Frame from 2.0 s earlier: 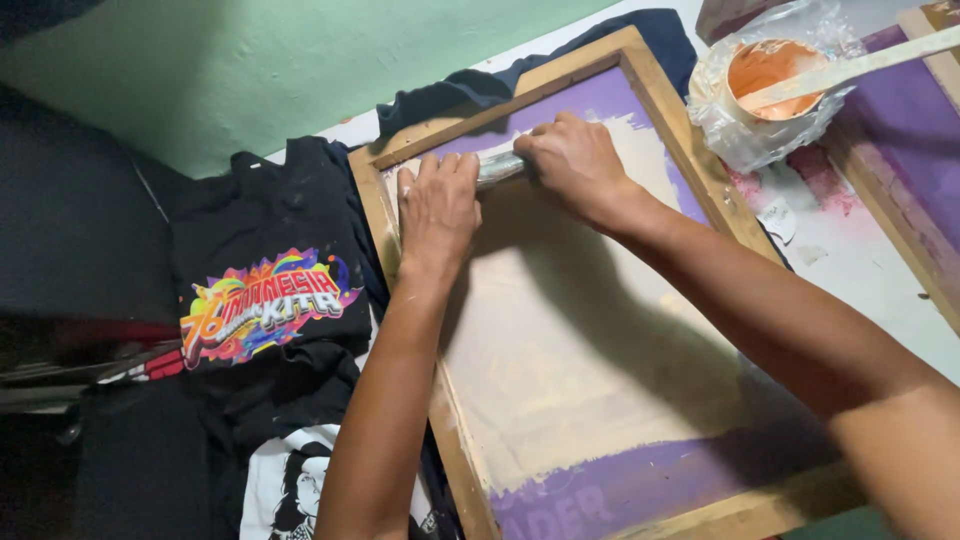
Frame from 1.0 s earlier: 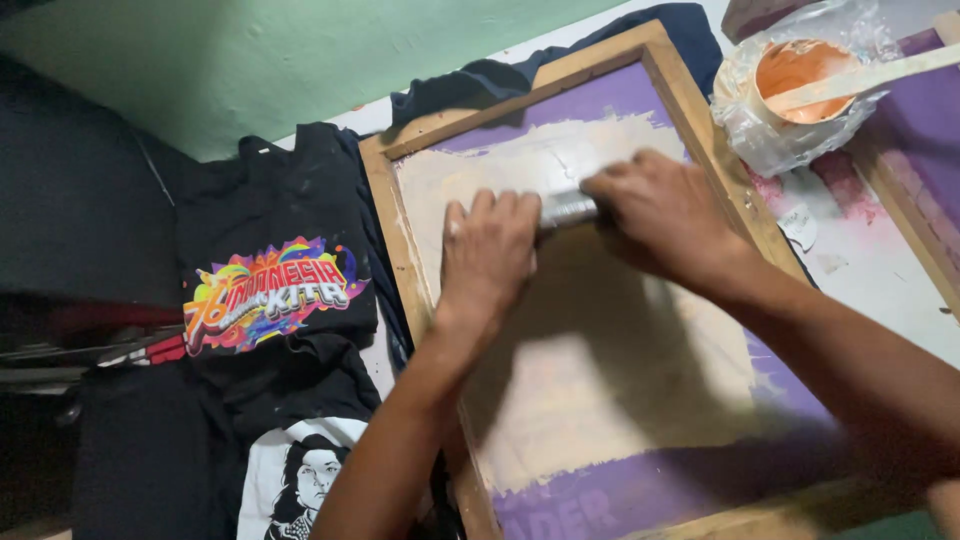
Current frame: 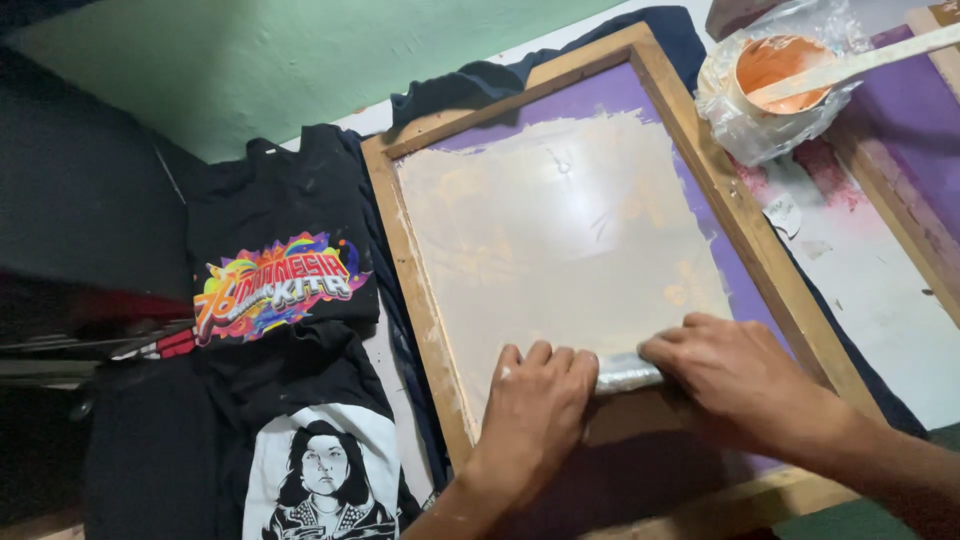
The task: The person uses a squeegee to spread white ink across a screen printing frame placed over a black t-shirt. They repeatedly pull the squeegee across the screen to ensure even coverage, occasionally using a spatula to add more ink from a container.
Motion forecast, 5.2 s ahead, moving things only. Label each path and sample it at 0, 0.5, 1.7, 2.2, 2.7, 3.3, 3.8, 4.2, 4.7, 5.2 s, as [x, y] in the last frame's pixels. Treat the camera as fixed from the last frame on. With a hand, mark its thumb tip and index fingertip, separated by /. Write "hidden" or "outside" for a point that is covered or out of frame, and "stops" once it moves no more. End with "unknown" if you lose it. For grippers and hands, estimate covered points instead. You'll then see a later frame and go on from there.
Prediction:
metal squeegee with yellow blade: [622, 376] [571, 167] [442, 178] [532, 337] [489, 276] [454, 231] [542, 416] [538, 257] [541, 209] [573, 257]
left hand: [585, 387]/[581, 381] [536, 191]/[538, 168] [416, 209]/[418, 191] [499, 375]/[505, 345] [451, 311]/[459, 283] [423, 260]/[430, 240] [501, 447]/[510, 416] [503, 280]/[504, 271] [518, 249]/[517, 205] [550, 291]/[541, 270]
right hand: [674, 395]/[668, 376] [618, 185]/[609, 161] [476, 171]/[480, 177] [577, 343]/[561, 331] [528, 277]/[540, 272] [490, 226]/[502, 227] [588, 425]/[574, 406] [577, 264]/[573, 255] [574, 210]/[557, 198] [626, 268]/[595, 244]

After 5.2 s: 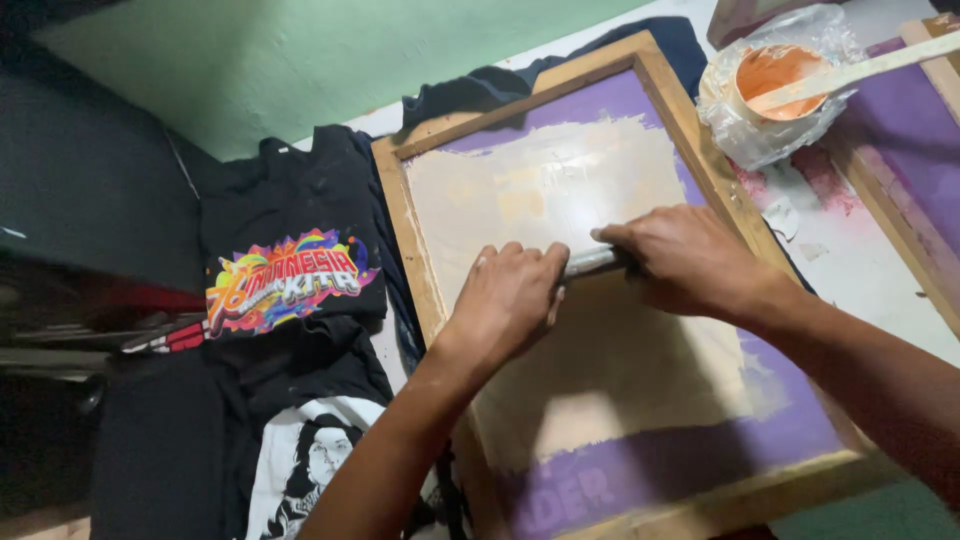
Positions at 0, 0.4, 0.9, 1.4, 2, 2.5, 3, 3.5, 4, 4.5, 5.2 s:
metal squeegee with yellow blade: [586, 262] [542, 157] [581, 263] [622, 294] [611, 211] [677, 370] [516, 190] [545, 287] [503, 190] [537, 261] [589, 185]
left hand: [563, 294]/[555, 273] [523, 174]/[518, 155] [550, 289]/[559, 265] [580, 307]/[587, 299] [586, 227]/[594, 219] [669, 384]/[660, 374] [487, 214]/[504, 187] [527, 343]/[532, 296] [477, 216]/[482, 183] [510, 291]/[518, 264] [541, 210]/[559, 189]
right hand: [638, 274]/[608, 250] [578, 153]/[566, 150] [615, 259]/[617, 262] [665, 293]/[649, 292] [649, 242]/[642, 204] [742, 423]/[705, 356] [553, 196]/[536, 177] [604, 300]/[564, 274] [553, 194]/[542, 184] [573, 254]/[564, 257] [633, 198]/[613, 178]

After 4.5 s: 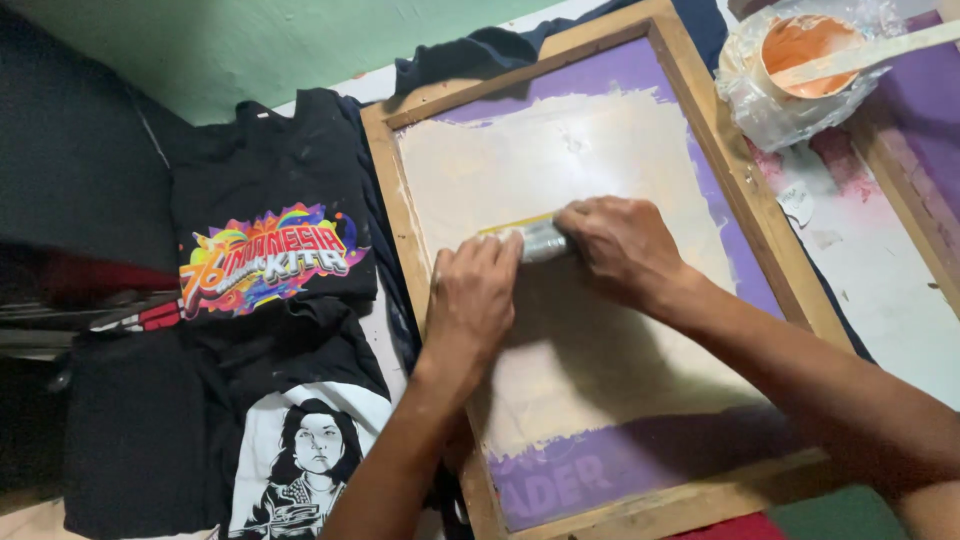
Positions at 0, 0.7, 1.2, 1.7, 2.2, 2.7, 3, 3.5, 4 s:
metal squeegee with yellow blade: [538, 240] [598, 159] [624, 208] [670, 370] [466, 148] [538, 294] [573, 415] [446, 150] [508, 307]
left hand: [509, 272]/[519, 243] [545, 186]/[565, 163] [589, 226]/[601, 211] [626, 379]/[638, 363] [441, 179]/[449, 144] [507, 330]/[524, 300] [537, 450]/[548, 407] [421, 178]/[424, 143] [481, 342]/[488, 313]
right hand: [577, 234]/[567, 237] [644, 174]/[622, 152] [655, 237]/[660, 205] [720, 395]/[696, 360] [511, 143]/[509, 145] [579, 311]/[569, 288] [637, 444]/[621, 416] [505, 151]/[492, 145] [558, 326]/[545, 305]

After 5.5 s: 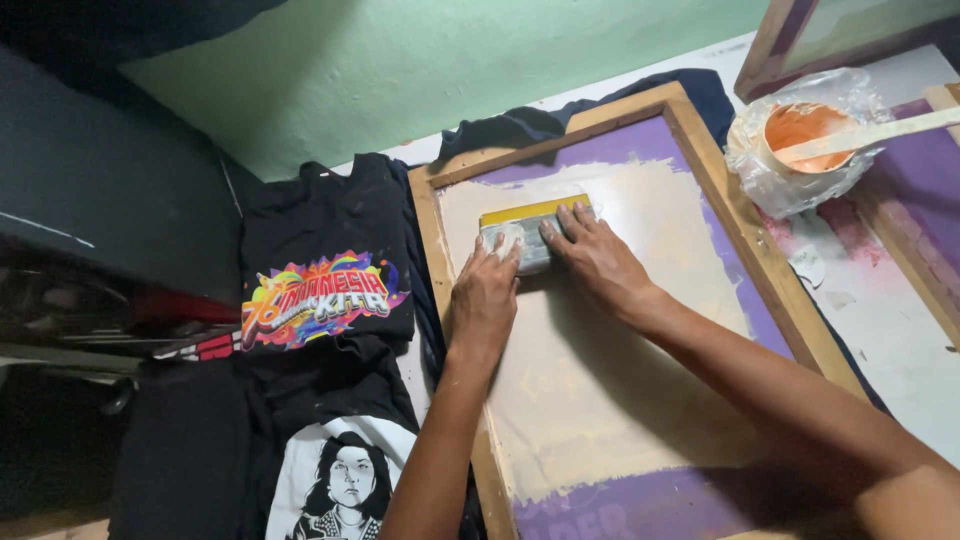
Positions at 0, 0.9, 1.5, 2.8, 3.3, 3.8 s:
metal squeegee with yellow blade: [535, 237] [621, 257] [626, 322] [640, 418] [719, 397] [699, 383]
long white spatula: [878, 133] [878, 133] [878, 133] [878, 133] [878, 133] [834, 132]
left hand: [517, 281]/[520, 247] [590, 285]/[609, 271] [584, 318]/[584, 267] [607, 403]/[608, 376] [675, 380]/[670, 358] [809, 234]/[755, 97]
right hand: [575, 256]/[544, 227] [677, 294]/[635, 254] [688, 310]/[645, 271] [764, 293]/[759, 310] [912, 146]/[940, 151] [866, 113]/[876, 113]

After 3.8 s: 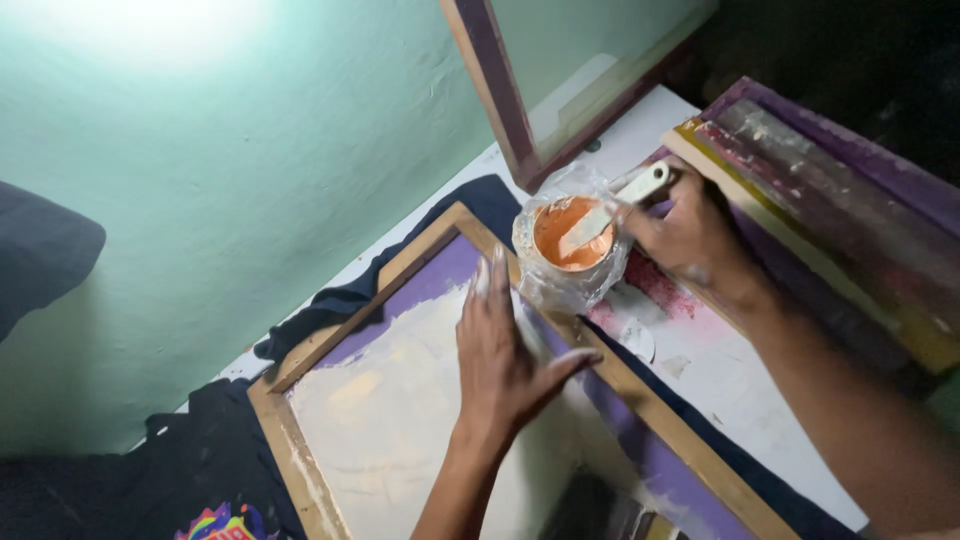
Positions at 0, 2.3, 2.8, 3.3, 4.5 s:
long white spatula: [615, 208] [775, 368] [775, 368] [775, 368] [794, 326]
ink container wrapped in clear plastic: [570, 245] [570, 245] [570, 245] [570, 245] [683, 348]
right hand: [611, 210]/[621, 204] [768, 496]/[727, 480] [717, 497]/[691, 482] [767, 446]/[805, 449] [837, 343]/[807, 324]

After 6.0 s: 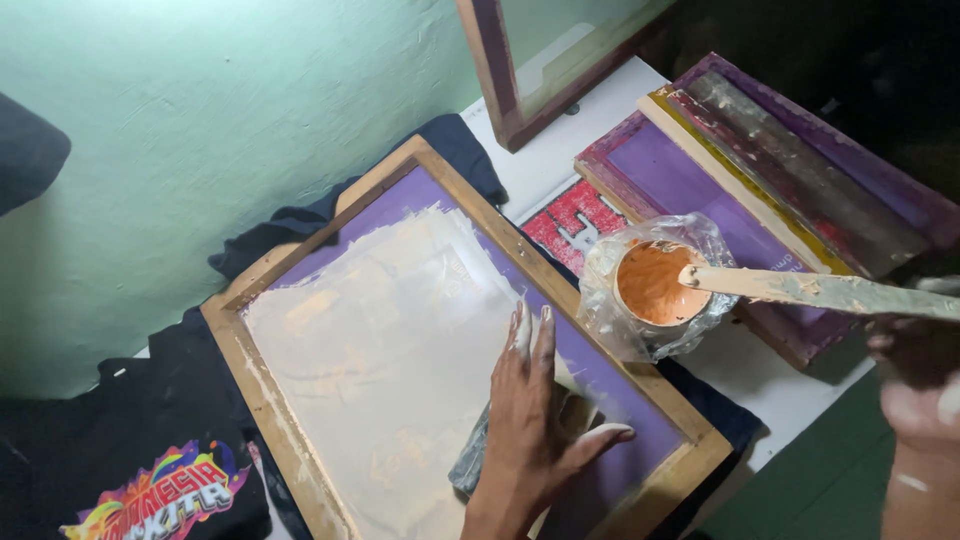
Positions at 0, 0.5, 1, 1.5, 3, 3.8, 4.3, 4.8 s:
long white spatula: [828, 293] [570, 350] [448, 364] [468, 357] [456, 408] [430, 370] [425, 385] [470, 305]
left hand: [631, 435]/[546, 316] [366, 456]/[320, 442] [355, 467]/[312, 451] [384, 456]/[342, 439] [336, 406]/[332, 381] [316, 414]/[311, 387] stops
right hand: [947, 338]/[914, 307] [623, 373]/[590, 354] [471, 415]/[440, 389] [511, 402]/[471, 380] [503, 442]/[456, 430] [449, 399]/[421, 391] [443, 413]/[414, 405] [501, 322]/[489, 299]

